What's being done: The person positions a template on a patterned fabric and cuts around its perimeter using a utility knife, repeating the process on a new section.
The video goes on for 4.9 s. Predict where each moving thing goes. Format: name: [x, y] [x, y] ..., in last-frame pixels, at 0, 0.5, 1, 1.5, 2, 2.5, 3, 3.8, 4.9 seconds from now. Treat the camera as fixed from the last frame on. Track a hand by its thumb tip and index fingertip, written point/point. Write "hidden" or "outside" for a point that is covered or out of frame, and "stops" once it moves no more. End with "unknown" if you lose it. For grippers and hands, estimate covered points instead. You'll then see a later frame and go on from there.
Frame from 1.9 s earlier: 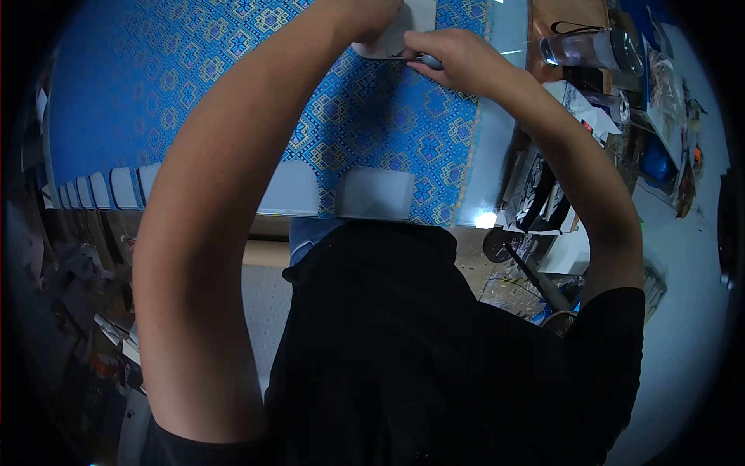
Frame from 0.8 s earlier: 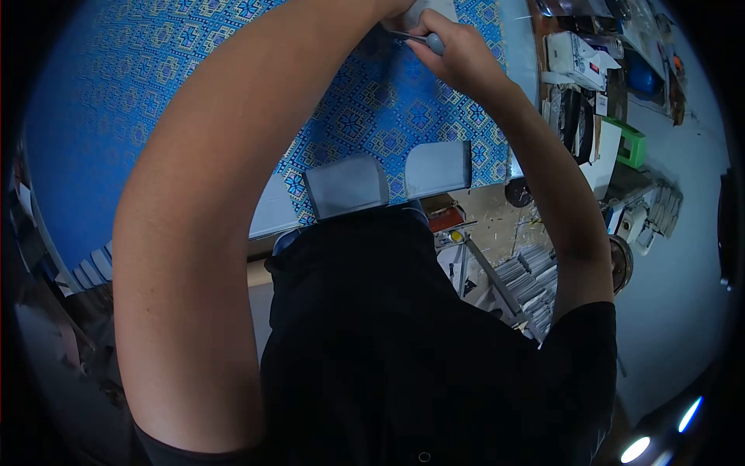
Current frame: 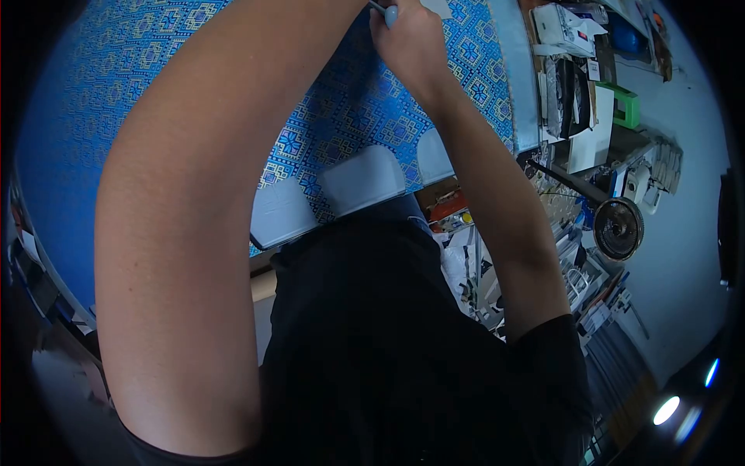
white rounded template: hidden hidden outside [289, 96] [338, 105] [335, 100] stops
gray-handled utility knife: [384, 12] [488, 94] [506, 94] [474, 103] [404, 96] [399, 90] [400, 92] [402, 93] [401, 104]
right hand: [368, 9]/outside [473, 90]/[481, 83] [495, 101]/[495, 90] [448, 115]/[457, 108] [382, 117]/[390, 103] [379, 119]/[387, 100] [377, 122]/[387, 102] [377, 123]/[387, 102] [378, 133]/[390, 118]

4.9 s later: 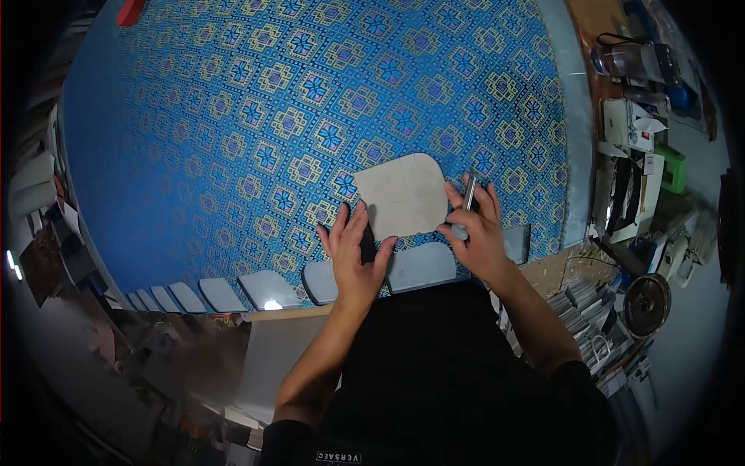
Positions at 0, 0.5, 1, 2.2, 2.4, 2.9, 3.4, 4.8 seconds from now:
gray-handled utility knife: [466, 206] [465, 204] [466, 200] [468, 239] [467, 238] [465, 223] [466, 187] [387, 152]
left hand: [394, 241]/[365, 210] [394, 241]/[379, 214] [390, 242]/[387, 226] [429, 215]/[427, 174] [430, 214]/[428, 173] [431, 218]/[427, 170] [425, 213]/[426, 171] [410, 212]/[424, 168]
right hand: [440, 229]/[453, 221] [441, 227]/[450, 217] [442, 223]/[452, 207] [456, 242]/[469, 233] [455, 240]/[470, 231] [453, 224]/[470, 217] [453, 190]/[466, 181] [386, 163]/[377, 156]

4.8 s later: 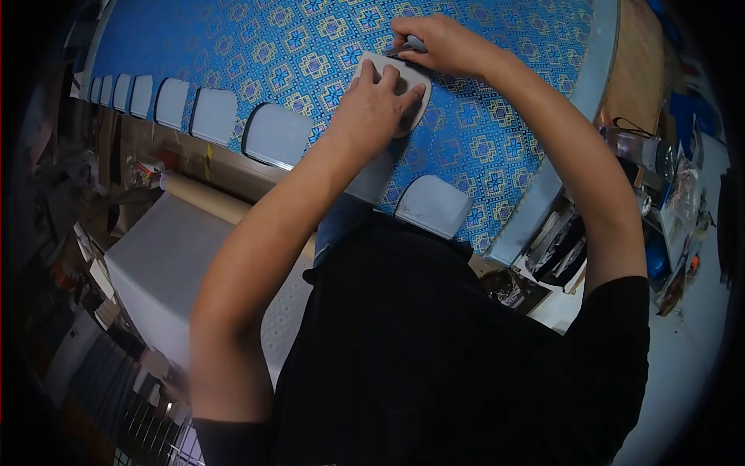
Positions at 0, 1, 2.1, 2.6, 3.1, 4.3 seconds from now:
gray-handled utility knife: [406, 47] [432, 29] [426, 133] [420, 135] [425, 135] [394, 139]
left hand: [384, 114]/[421, 84] [388, 124]/[395, 74] [388, 117]/[393, 78] [387, 111]/[392, 62] [387, 116]/[391, 67] [372, 116]/[386, 74]
right hand: [398, 54]/[397, 43] [426, 33]/[425, 19] [433, 123]/[432, 120] [424, 133]/[397, 134] [428, 138]/[413, 132] [397, 146]/[397, 135]

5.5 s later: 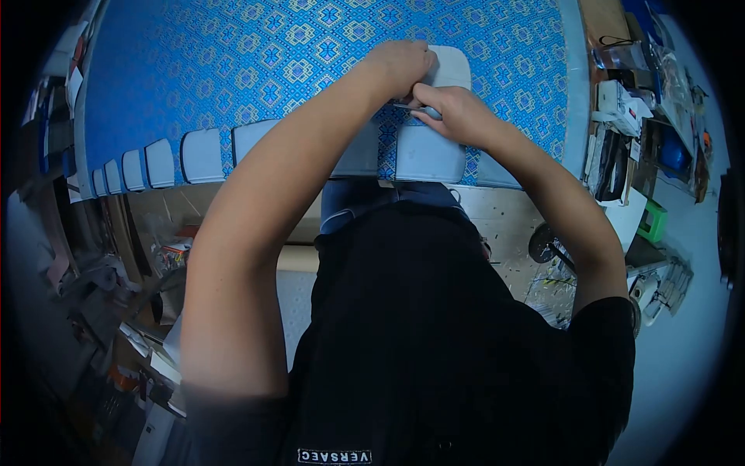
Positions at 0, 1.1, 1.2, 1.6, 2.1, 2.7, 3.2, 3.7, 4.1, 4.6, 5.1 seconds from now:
white rounded template: [436, 75] [445, 81] [446, 81] [447, 79] [447, 79] [434, 74] [441, 68] outside [442, 5] stops
gray-handled utility knife: [418, 110] [408, 111] [410, 102] [409, 71] [408, 57] [485, 99] [488, 98] [501, 27] [485, 24] stops
left hand: [409, 88]/[416, 71] [409, 93]/[431, 66] [410, 92]/[432, 66] [407, 76]/[427, 54] [411, 65]/[428, 46] [389, 94]/[393, 53] [419, 95]/[396, 60] [402, 12]/outside [423, 28]/outside [423, 29]/outside [421, 30]/outside
right hand: [415, 117]/[416, 103] [401, 110]/[414, 106] [401, 101]/[416, 96] [403, 75]/[416, 71] [400, 54]/[412, 51] [471, 99]/[480, 88] [467, 104]/[481, 95] [485, 28]/[494, 20] [466, 34]/[476, 17] unknown

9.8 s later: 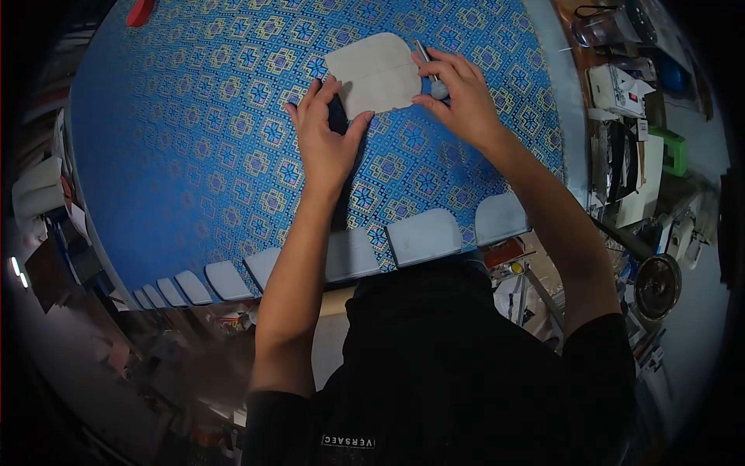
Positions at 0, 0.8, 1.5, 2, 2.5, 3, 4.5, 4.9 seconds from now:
gray-handled utility knife: [432, 72] [430, 73] [432, 74] [434, 79] [447, 70] [463, 96] [444, 83] [436, 48]
left hand: [370, 117]/[340, 83] [370, 117]/[349, 88] [368, 115]/[359, 100] unknown
right hand: [415, 99]/[422, 72] [416, 101]/[422, 72] [418, 102]/[424, 76] [420, 111]/[425, 83] [426, 91]/[435, 67] [448, 96]/[455, 88] [426, 85]/[441, 79] [422, 54]/[435, 46]

